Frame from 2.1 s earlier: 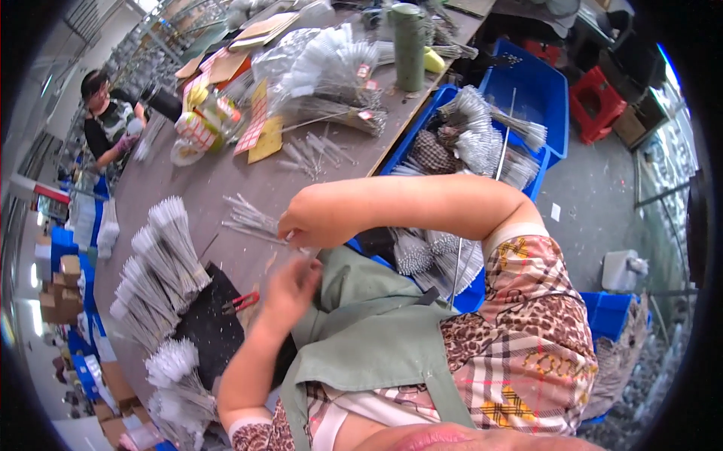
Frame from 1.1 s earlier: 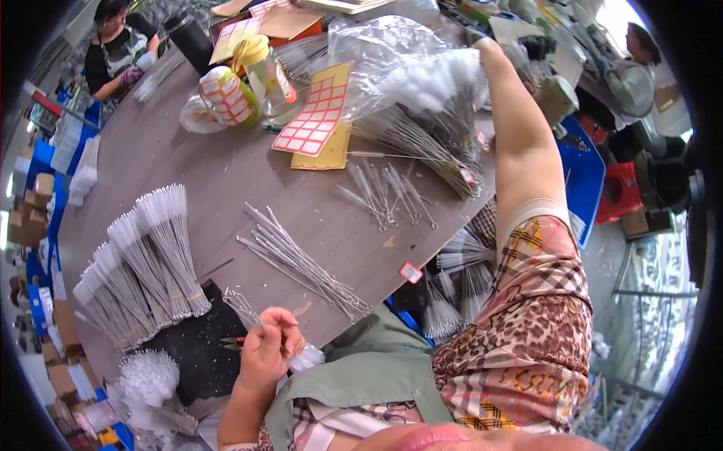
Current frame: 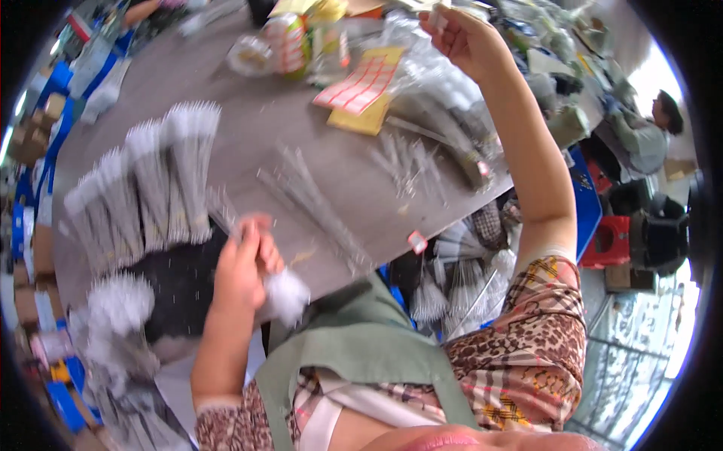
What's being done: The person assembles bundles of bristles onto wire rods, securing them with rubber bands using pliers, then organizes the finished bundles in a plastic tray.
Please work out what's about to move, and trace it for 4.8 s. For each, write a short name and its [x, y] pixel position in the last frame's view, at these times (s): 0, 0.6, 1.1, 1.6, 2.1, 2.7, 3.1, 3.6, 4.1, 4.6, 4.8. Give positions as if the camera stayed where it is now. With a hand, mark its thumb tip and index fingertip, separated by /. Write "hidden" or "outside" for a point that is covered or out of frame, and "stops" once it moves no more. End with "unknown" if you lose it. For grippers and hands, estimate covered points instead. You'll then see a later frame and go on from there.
small bundle of fluffy white brushes: [262, 268] [264, 270] [237, 252] [232, 242] [233, 294] [294, 357] [259, 332] [199, 310] [195, 294] [197, 299] [198, 304]
single small white brush: [438, 19] [300, 292] hidden hidden hidden hidden hidden hidden hidden hidden hidden
left hand: [251, 221]/[266, 219] [224, 227]/[247, 218] [196, 230]/[203, 231] [191, 231]/[200, 230] [202, 246]/[216, 247] [288, 330]/[306, 328] [244, 299]/[257, 308] [190, 285]/[199, 291] [194, 284]/[204, 291] [193, 281]/[201, 288] [189, 278]/[197, 285]
right hand: [448, 9]/[432, 16] [295, 279]/[296, 287] [312, 246]/[278, 248] [299, 322]/[279, 244] [255, 340]/[242, 293] [236, 303]/[239, 301] [238, 218]/[250, 218] [264, 56]/[269, 54] [271, 46]/[273, 42] [269, 72]/[275, 65] [268, 67]/[275, 63]

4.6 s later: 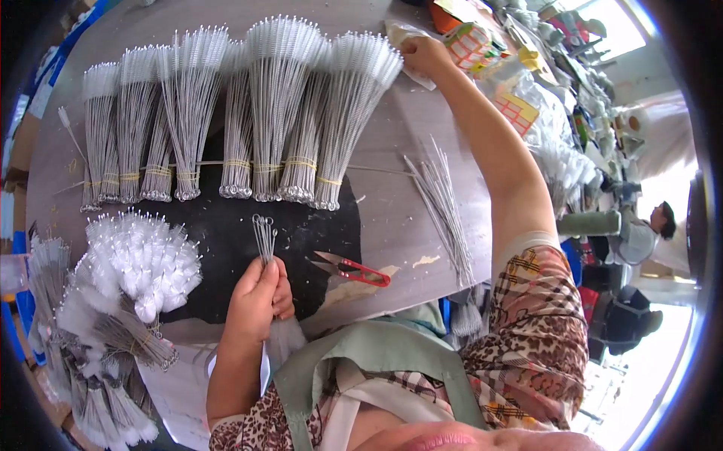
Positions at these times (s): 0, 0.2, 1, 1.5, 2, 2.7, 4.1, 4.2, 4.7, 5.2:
small bundle of fluffy white brushes: [275, 288] [276, 294] [365, 309] [385, 349] [363, 332] [374, 305] [525, 166] [537, 161] [528, 156] [530, 158]
bundle of long thin wire brushes: [443, 212] [443, 212] [443, 212] [443, 212] [443, 212] [443, 212] [443, 212] [443, 214] [426, 210] [506, 183]
yellow rubber band: hidden hidden [401, 262] [431, 312] [413, 310] [423, 298] hidden hidden hidden hidden
left hand: [273, 262]/[283, 273] [269, 257]/[279, 268] [389, 265]/[386, 269] [398, 328]/[404, 322] [365, 311]/[374, 308] [376, 312]/[379, 298] [436, 241]/[456, 224] [435, 233]/[458, 217] [437, 224]/[442, 219] [504, 216]/[505, 210]
right hand: [405, 55]/[410, 51] [413, 52]/[417, 50] [431, 256]/[425, 265] [463, 329]/[434, 257] [468, 317]/[419, 256] [426, 324]/[405, 289] [530, 203]/[524, 201] [539, 188]/[535, 184] [513, 171]/[528, 156] [643, 272]/[645, 224]

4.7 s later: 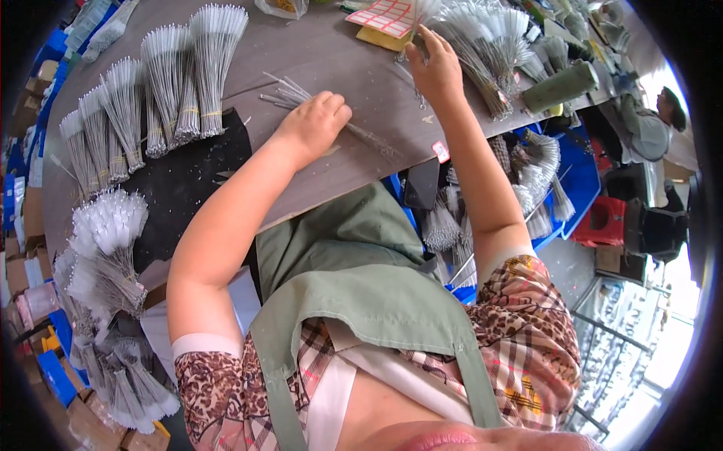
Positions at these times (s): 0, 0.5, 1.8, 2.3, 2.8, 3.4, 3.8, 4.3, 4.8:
bundle of long thin wire brushes: [328, 115] [358, 46] [248, 90] [217, 100] [244, 167] [262, 227] [271, 198] [246, 209] [315, 177]
yellow rubber band: hidden hidden hidden hidden [277, 139] [273, 226] [264, 227] [273, 193] [342, 180]
left hand: [337, 123]/[341, 116] [354, 72]/[358, 68] [241, 96]/[252, 101] [209, 83]/[223, 88] [243, 148]/[257, 159] [251, 196]/[272, 198] [265, 200]/[262, 193] [261, 203]/[258, 193] [285, 207]/[282, 182]
right hand: [408, 45]/[424, 26] outside outside outside [296, 125]/[283, 130] [304, 252]/[255, 194] [288, 252]/[254, 209] [290, 170]/[278, 154] [351, 182]/[355, 182]

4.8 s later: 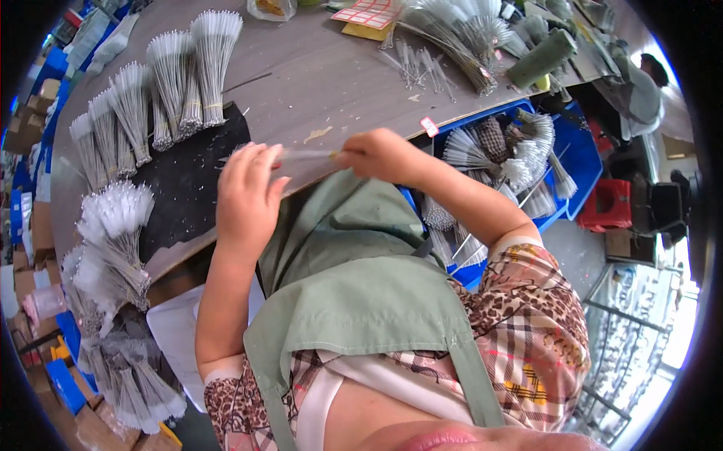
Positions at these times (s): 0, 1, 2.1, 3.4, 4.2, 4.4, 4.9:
bundle of short wire brushes: [418, 68] [416, 65] [353, 147] [299, 205] [214, 160] [217, 155] [219, 149]
left hand: [281, 179]/[277, 153] [281, 201]/[277, 180] [342, 151]/[360, 118] [322, 214]/[322, 198] [218, 165]/[230, 175] [223, 160]/[233, 171] [225, 156]/[234, 167]
right hand: [344, 156]/[349, 157] [413, 75]/[447, 72] [349, 141]/[353, 153] [278, 178]/[294, 168] [290, 2]/outside [281, 8]/[288, 4] [289, 1]/[296, 2]

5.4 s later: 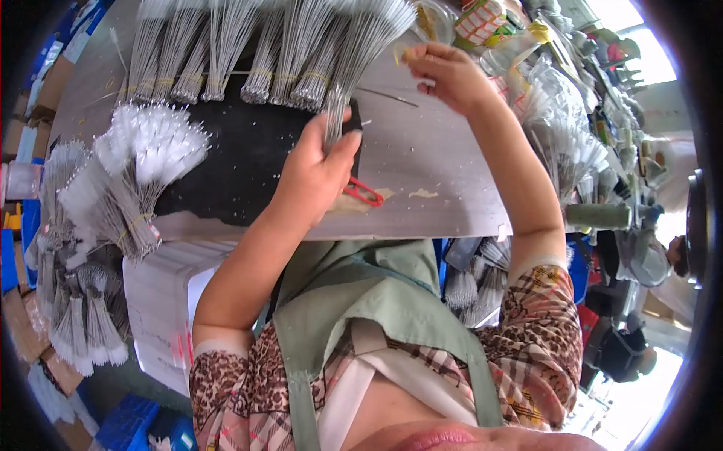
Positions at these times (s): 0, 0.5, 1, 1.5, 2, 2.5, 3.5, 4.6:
bundle of short wire brushes: [334, 122] [335, 202] [333, 265] [326, 248] [319, 231] [325, 235] [517, 95] hidden
yellow rubber band: [400, 56] [387, 229] [340, 281] [327, 273] [325, 255] [323, 236] hidden hidden
left hand: [355, 135]/[356, 133] [352, 232]/[355, 228] [344, 253]/[345, 260] [331, 246]/[325, 226] [310, 243]/[306, 232] [312, 249]/[306, 244] [245, 304]/[233, 286] [131, 270]/[118, 257]
right hand: [412, 58]/[409, 58] [449, 216]/[439, 203] [357, 301]/[335, 269] [333, 289]/[319, 253] [327, 269]/[311, 234] [350, 231]/[330, 213] [509, 94]/[504, 101] [488, 149]/[497, 141]

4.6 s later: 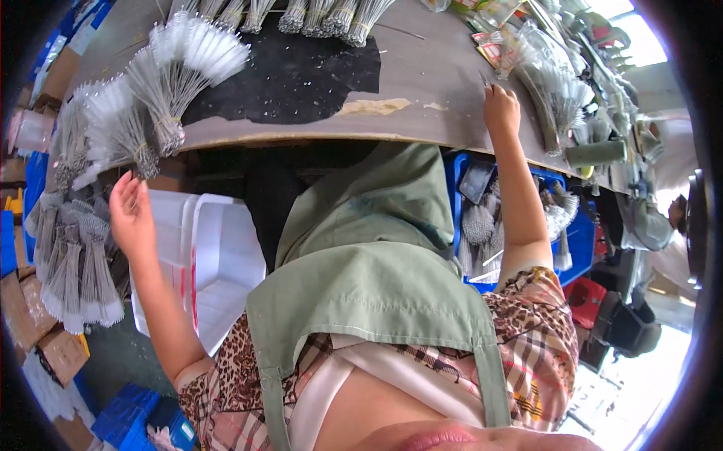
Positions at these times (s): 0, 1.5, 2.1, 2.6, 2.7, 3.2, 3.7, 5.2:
large bundle of fluffy white brushes: [186, 70] [187, 90] [80, 69] [65, 124] [68, 119] [64, 113] stops
large bundle of fluffy white brushes: [119, 126] [114, 161] [45, 130] [55, 139] [53, 128] [56, 126] [34, 119] [34, 119]
thin metal rod: [401, 32] hidden hidden hidden hidden hidden hidden [440, 29]
row of banded long brush bundles: [294, 16] [294, 16] [294, 16] [294, 16] [294, 16] [294, 16] [294, 16] [251, 14]
left hand: [142, 186]/[130, 175] [132, 156]/[140, 161] [60, 126]/[50, 136] [63, 153]/[59, 160] [59, 152]/[54, 156] [61, 157]/[61, 150] [65, 144]/[67, 139] [325, 18]/outside
right hand: [488, 87]/[495, 83] [201, 121]/[206, 124] [89, 120]/[96, 127] [81, 162]/[88, 162] [84, 162]/[91, 161] [150, 146]/[158, 153] [404, 124]/[407, 133] [483, 60]/[487, 74]

